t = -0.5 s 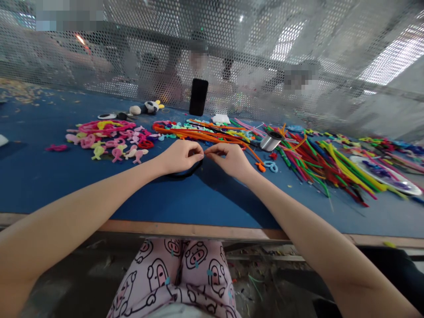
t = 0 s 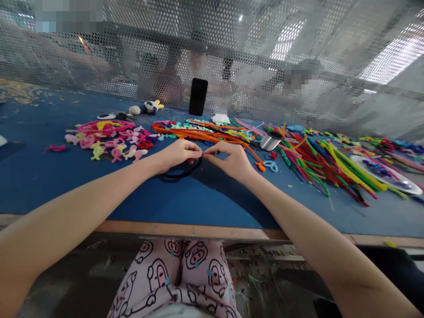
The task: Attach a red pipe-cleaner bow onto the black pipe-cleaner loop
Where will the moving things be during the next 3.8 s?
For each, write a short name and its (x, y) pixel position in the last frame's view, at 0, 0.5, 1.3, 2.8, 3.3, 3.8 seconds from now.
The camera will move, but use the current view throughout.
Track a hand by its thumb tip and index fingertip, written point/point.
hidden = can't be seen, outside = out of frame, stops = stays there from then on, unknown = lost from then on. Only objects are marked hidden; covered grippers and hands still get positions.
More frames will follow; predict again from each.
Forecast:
black pipe-cleaner loop: (182, 164) (184, 161) (189, 157) (185, 164) stops
left hand: (203, 156)/(201, 159) (202, 151)/(200, 153) (196, 144)/(194, 148) (208, 147)/(209, 141) (207, 147)/(209, 136) (203, 152)/(204, 152)
right hand: (205, 156)/(203, 155) (212, 147)/(213, 150) (215, 145)/(217, 149) (202, 156)/(203, 155) (202, 156)/(202, 158) (204, 151)/(206, 156)

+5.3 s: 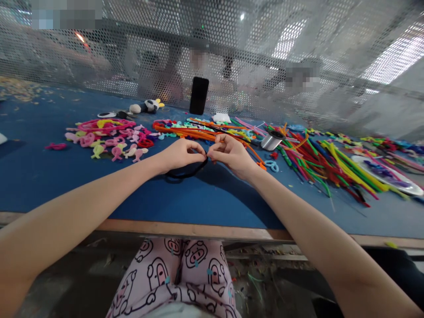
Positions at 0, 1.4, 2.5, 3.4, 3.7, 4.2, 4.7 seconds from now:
left hand: (205, 158)/(206, 161) (207, 154)/(207, 157) (202, 151)/(201, 156) (206, 152)/(204, 156) (209, 154)/(206, 156) (205, 155)/(202, 157) (205, 149)/(204, 156)
right hand: (208, 155)/(217, 144) (209, 152)/(223, 147) (208, 153)/(205, 142) (208, 152)/(208, 140) (208, 150)/(211, 140) stops

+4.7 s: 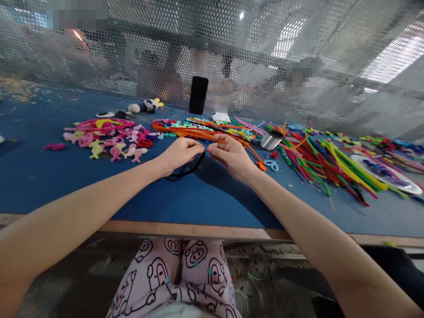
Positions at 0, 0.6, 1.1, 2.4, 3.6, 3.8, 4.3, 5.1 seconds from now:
left hand: (204, 149)/(203, 156) (204, 151)/(201, 159) (203, 155)/(200, 161) (209, 158)/(198, 166) (200, 163)/(203, 159) (199, 164)/(201, 164) (201, 165)/(199, 169) (199, 162)/(201, 166)
right hand: (208, 150)/(213, 140) (207, 149)/(213, 139) (210, 157)/(217, 147) (215, 162)/(211, 157) (208, 163)/(210, 151) (208, 162)/(212, 152) (213, 167)/(209, 163) (206, 166)/(206, 158)

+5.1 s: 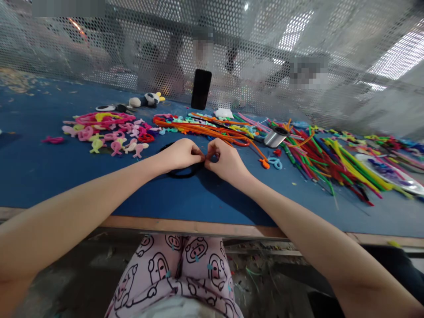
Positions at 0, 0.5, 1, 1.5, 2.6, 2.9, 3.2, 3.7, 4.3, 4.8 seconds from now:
black pipe-cleaner loop: (183, 161) (184, 161) (183, 161) (183, 160) (188, 154) (190, 154) (192, 154) (191, 157) (190, 158) (190, 160)
left hand: (202, 159)/(203, 163) (201, 156)/(206, 157) (200, 154)/(205, 147) (204, 150)/(201, 141) (206, 138)/(204, 142) (211, 139)/(208, 140) (212, 142)/(209, 143) (211, 140)/(208, 141) (210, 144)/(207, 136) (211, 150)/(204, 133)
right hand: (209, 163)/(209, 154) (207, 158)/(215, 150) (204, 157)/(213, 148) (208, 152)/(217, 144) (210, 151)/(206, 145) (212, 142)/(211, 139) (213, 139)/(214, 138) (212, 141)/(211, 140) (212, 143)/(211, 142) (210, 146)/(209, 148)

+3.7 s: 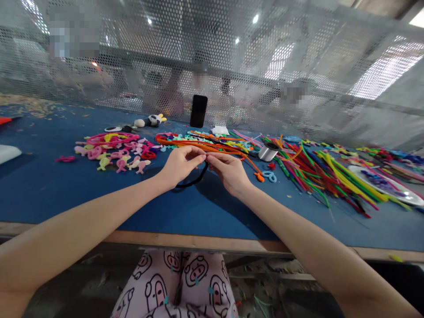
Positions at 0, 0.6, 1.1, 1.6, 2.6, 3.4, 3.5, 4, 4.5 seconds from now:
left hand: (206, 157)/(204, 157) (206, 160)/(203, 153) (207, 166)/(201, 150) (206, 163)/(201, 154) (206, 158)/(197, 152) (203, 161)/(193, 151) (203, 160)/(193, 150) (201, 154)/(191, 148) (197, 148)/(187, 145)
right hand: (207, 158)/(207, 156) (207, 159)/(207, 158) (206, 163)/(205, 163) (209, 164)/(206, 166) (212, 161)/(208, 164) (210, 163)/(206, 165) (209, 163)/(207, 165) (209, 160)/(211, 165) (213, 157)/(216, 161)

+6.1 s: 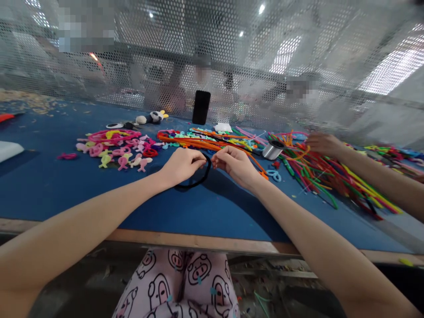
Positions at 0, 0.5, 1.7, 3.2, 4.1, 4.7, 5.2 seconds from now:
left hand: (205, 162)/(207, 168) (199, 157)/(202, 161) (208, 165)/(205, 169) (198, 164)/(197, 172) (206, 158)/(205, 155) (205, 153)/(204, 149) (207, 159)/(206, 160)
right hand: (215, 154)/(220, 158) (213, 155)/(215, 159) (217, 153)/(217, 156) (215, 152)/(215, 156) (215, 152)/(216, 156) (215, 154)/(215, 156) (210, 158)/(211, 160)

